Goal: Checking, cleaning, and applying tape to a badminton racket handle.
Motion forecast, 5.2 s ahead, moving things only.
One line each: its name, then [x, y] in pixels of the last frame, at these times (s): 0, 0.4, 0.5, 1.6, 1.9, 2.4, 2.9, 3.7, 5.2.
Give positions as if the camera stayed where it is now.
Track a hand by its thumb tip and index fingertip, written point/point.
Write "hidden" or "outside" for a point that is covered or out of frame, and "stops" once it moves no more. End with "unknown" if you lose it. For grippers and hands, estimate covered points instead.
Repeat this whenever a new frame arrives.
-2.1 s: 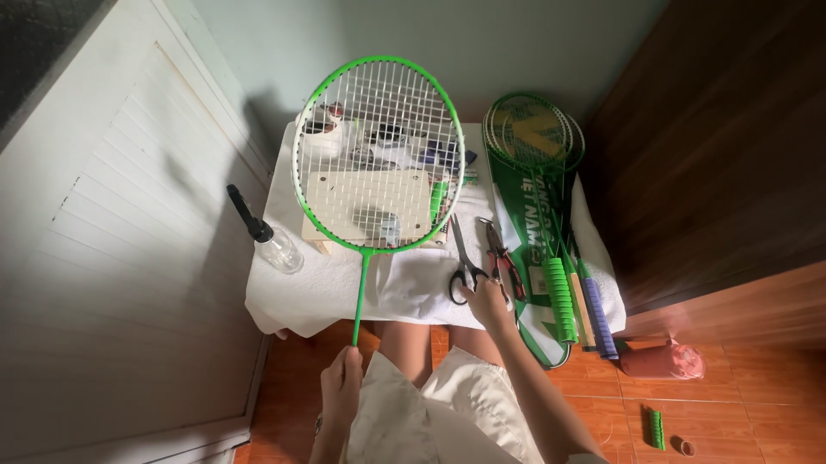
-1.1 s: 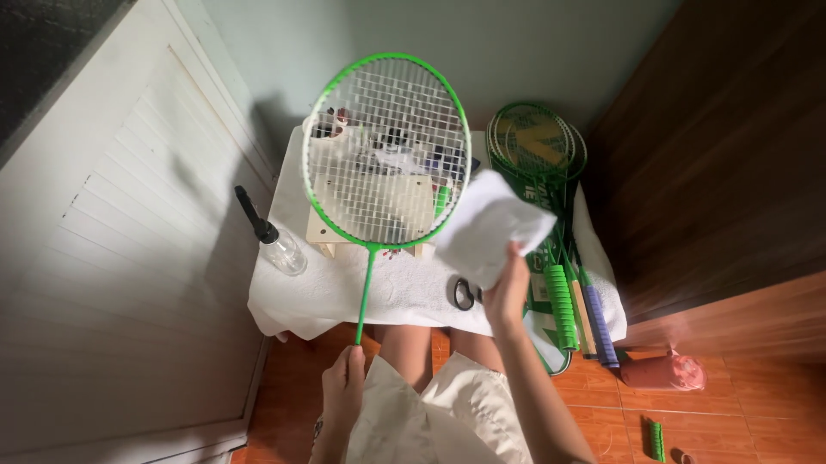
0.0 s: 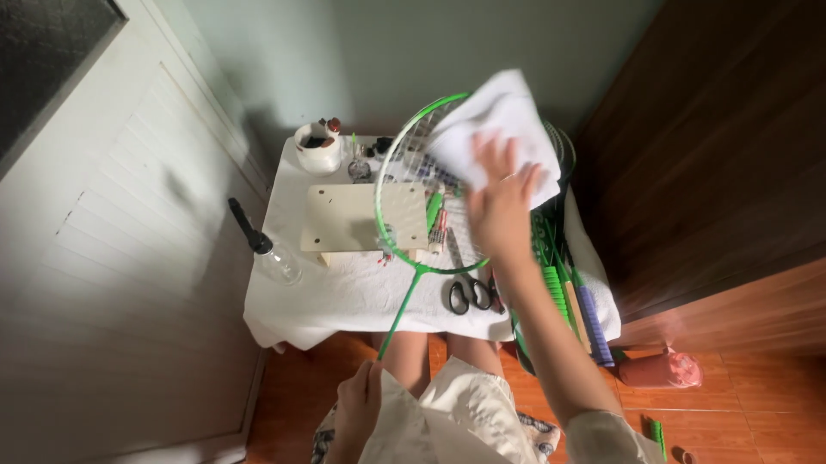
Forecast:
green badminton racket with bare wooden handle: [421, 269] [367, 239] [378, 239] [406, 259] [405, 282] [402, 268] [421, 264] [428, 279] [426, 279]
folded white cloth: [497, 135] [477, 212] [469, 223] [502, 219] [521, 194] [527, 221] [468, 217] [508, 163] [546, 196]
left hand: [377, 367]/[374, 379] [358, 343]/[364, 351] [362, 341]/[368, 345] [385, 360]/[388, 370] [367, 376]/[367, 381] [367, 363]/[371, 370] [389, 348]/[397, 374] [395, 355]/[400, 356] [391, 345]/[384, 337]
right hand: [467, 187]/[479, 139] [515, 201]/[484, 197] [501, 208]/[472, 207] [486, 243]/[495, 226] [538, 198]/[524, 209] [568, 216]/[533, 199] [514, 210]/[486, 202] [509, 129]/[510, 104] [561, 196]/[551, 180]

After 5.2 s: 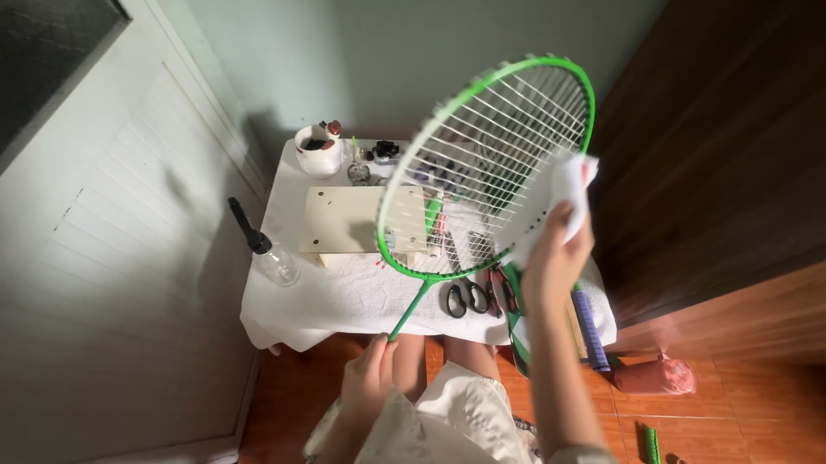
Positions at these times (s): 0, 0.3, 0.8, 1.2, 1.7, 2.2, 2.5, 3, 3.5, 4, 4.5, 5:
green badminton racket with bare wooden handle: [429, 280] [423, 286] [439, 294] [436, 299] [429, 260] [453, 237] [522, 200] [507, 140] [575, 118] [446, 81] [283, 72] [313, 85]
folded white cloth: [552, 200] [562, 125] [537, 160] [651, 140] [503, 227] [418, 282] [469, 242] [418, 302] [437, 319] [411, 324] [384, 199] [384, 208]
left hand: [392, 344]/[386, 337] [376, 354]/[376, 344] [383, 357]/[383, 344] [382, 361]/[379, 354] [395, 331]/[394, 330] [425, 328]/[417, 316] [420, 381]/[412, 383] [433, 363]/[431, 344] [437, 394]/[439, 401] [414, 388]/[416, 397] [374, 410]/[368, 425] [371, 406]/[365, 422]
right hand: [568, 201]/[559, 184] [610, 94]/[583, 98] [465, 186]/[460, 168] [721, 142]/[690, 108] [555, 216]/[528, 200] [433, 256]/[423, 264] [500, 214]/[481, 215] [443, 285]/[438, 280] [456, 306]/[454, 295] [436, 328]/[432, 327] [411, 184]/[402, 188] [400, 215]/[412, 190]

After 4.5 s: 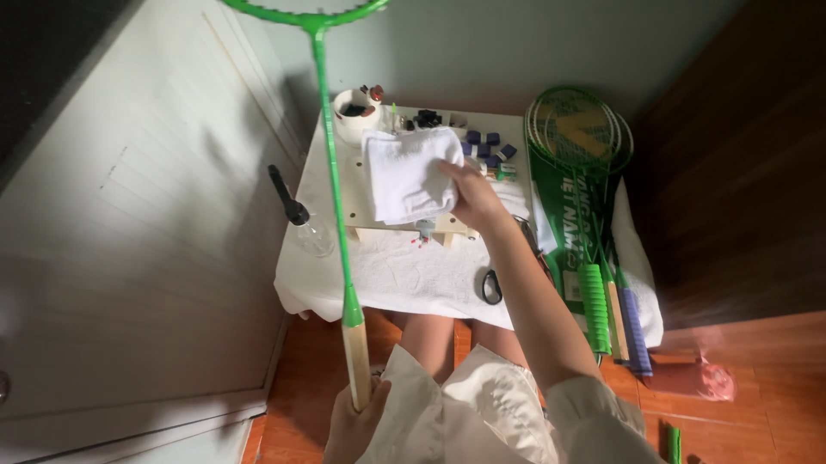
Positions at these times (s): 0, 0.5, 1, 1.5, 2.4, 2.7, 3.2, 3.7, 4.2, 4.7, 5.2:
green badminton racket with bare wooden handle: [316, 28] [347, 44] [482, 82] [525, 133] [331, 113] [387, 112] [387, 132] [405, 150] [398, 179] [425, 200] [425, 200]
black tape roll: hidden hidden hidden hidden hidden hidden [420, 155] [471, 151] [523, 303] [495, 328] [497, 341]
clear plastic tape wrapper: hidden hidden hidden hidden hidden hidden hidden [472, 155] [521, 293] [491, 303] [493, 313]
left hand: [386, 385]/[379, 400] [384, 381]/[377, 397] [449, 364]/[448, 364] [469, 345]/[461, 315] [380, 298]/[383, 288] [398, 292]/[404, 284] [388, 299]/[394, 295] [410, 297]/[415, 300] [407, 291]/[410, 296] [429, 309]/[394, 275] [476, 334]/[472, 327]
right hand: [441, 161]/[431, 164] [426, 192]/[440, 167] [436, 349]/[428, 309] [466, 350]/[460, 320] [506, 252]/[497, 236] [472, 144]/[466, 134] [421, 170]/[411, 153] [471, 159]/[475, 152] [528, 298]/[521, 281] [502, 327]/[511, 279] [493, 335]/[515, 299]

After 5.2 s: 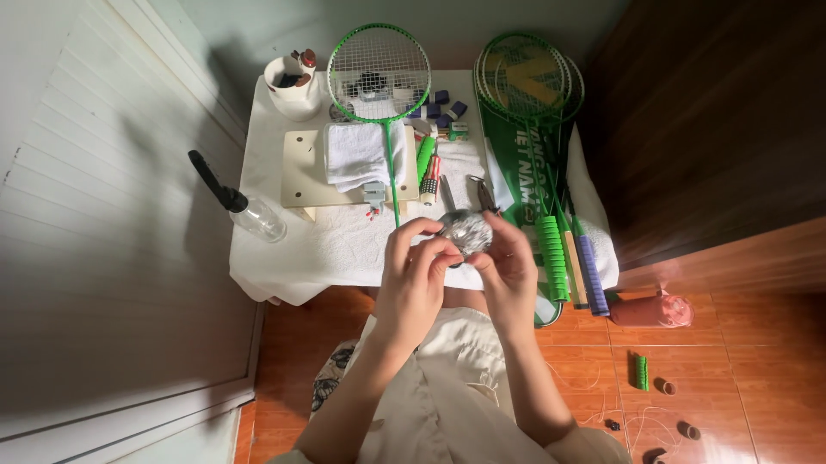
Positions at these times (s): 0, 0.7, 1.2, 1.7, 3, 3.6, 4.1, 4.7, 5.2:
black tape roll: [465, 233] [456, 228] [444, 242] [428, 239] [447, 233] [414, 245] [414, 256] [374, 248] [373, 267]
clear plastic tape wrapper: [466, 231] [456, 229] [457, 237] [415, 234] [426, 228] [443, 247] [438, 256] [458, 194] [467, 190]
left hand: [451, 251]/[446, 243] [435, 244]/[433, 239] [428, 242]/[428, 217] [413, 238]/[408, 223] [408, 235]/[403, 208] [403, 246]/[409, 225] [411, 252]/[426, 235] [377, 245]/[381, 220] [370, 265]/[379, 243]
right hand: [469, 255]/[487, 218] [471, 243]/[479, 234] [510, 214]/[506, 213] [494, 235]/[490, 227] [464, 251]/[458, 232] [459, 249]/[456, 239] [448, 265]/[445, 258] [485, 198]/[484, 194] [491, 203]/[492, 193]

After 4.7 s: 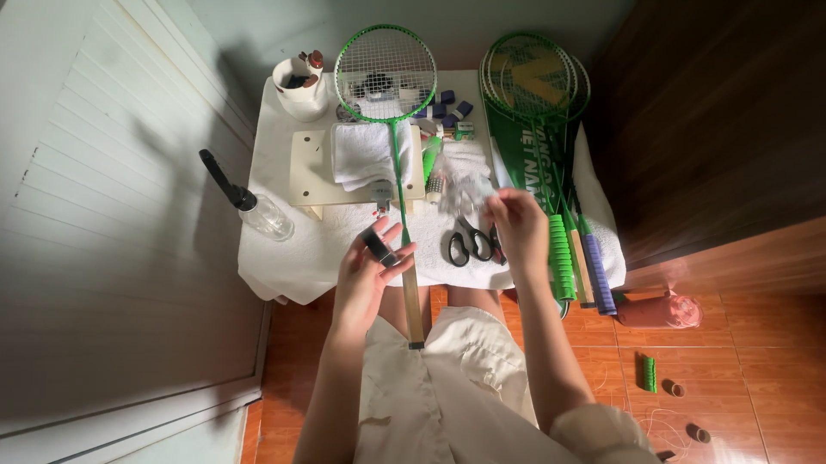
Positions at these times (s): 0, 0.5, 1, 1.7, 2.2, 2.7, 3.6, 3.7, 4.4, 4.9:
black-handled scissors: [466, 229] [466, 229] [466, 229] [466, 229] [466, 229] [466, 229] [466, 229] [466, 229] [486, 235] [469, 238]
black tape roll: [381, 249] [379, 267] [395, 264] [415, 263] [419, 263] [446, 280] [438, 257] [427, 244] [412, 233] [410, 230]
clear plastic tape wrapper: [466, 196] [473, 191] [488, 110] stops
left hand: [383, 246]/[388, 221] [376, 265]/[385, 244] [398, 255]/[401, 230] [405, 258]/[400, 229] [404, 258]/[404, 248] [427, 279]/[438, 258] [422, 270]/[424, 251] [417, 256]/[417, 236] [409, 253]/[400, 239] [406, 254]/[395, 239]
right hand: [492, 200]/[491, 196] [497, 205]/[498, 195] [457, 252]/[456, 243] [444, 278]/[449, 262] [464, 271]/[461, 267] [469, 255]/[470, 255] [478, 242]/[486, 246] [491, 223]/[508, 216] [502, 240]/[511, 245] [497, 234]/[480, 252]

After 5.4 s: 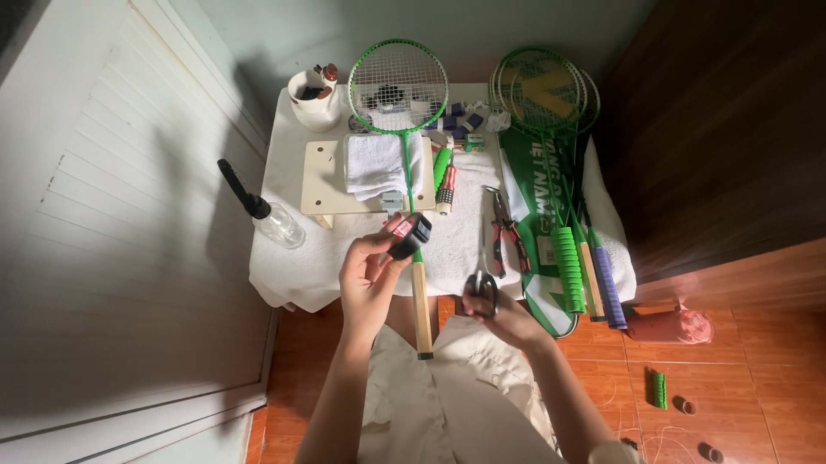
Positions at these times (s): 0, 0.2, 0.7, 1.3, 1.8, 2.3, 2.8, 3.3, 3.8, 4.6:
black-handled scissors: [481, 277] [498, 313] [509, 283] [458, 247] [448, 247] stops
black tape roll: [409, 236] [407, 234] [426, 261] [424, 274] [435, 257] [433, 281] [423, 289] [425, 281] stops
left hand: [406, 260]/[392, 248] [403, 256]/[392, 243] [419, 282]/[405, 277] [420, 285]/[404, 299] [431, 275]/[436, 271] [449, 277]/[445, 252] [446, 275]/[436, 265] [448, 279]/[443, 265] [451, 284]/[449, 272] [456, 292]/[451, 274]
right hand: [469, 302]/[467, 298] [483, 329]/[496, 318] [500, 293]/[519, 283] [469, 246]/[474, 238] [470, 264]/[472, 242] [463, 273]/[460, 264] [462, 286]/[481, 277] [461, 280]/[462, 262] stops

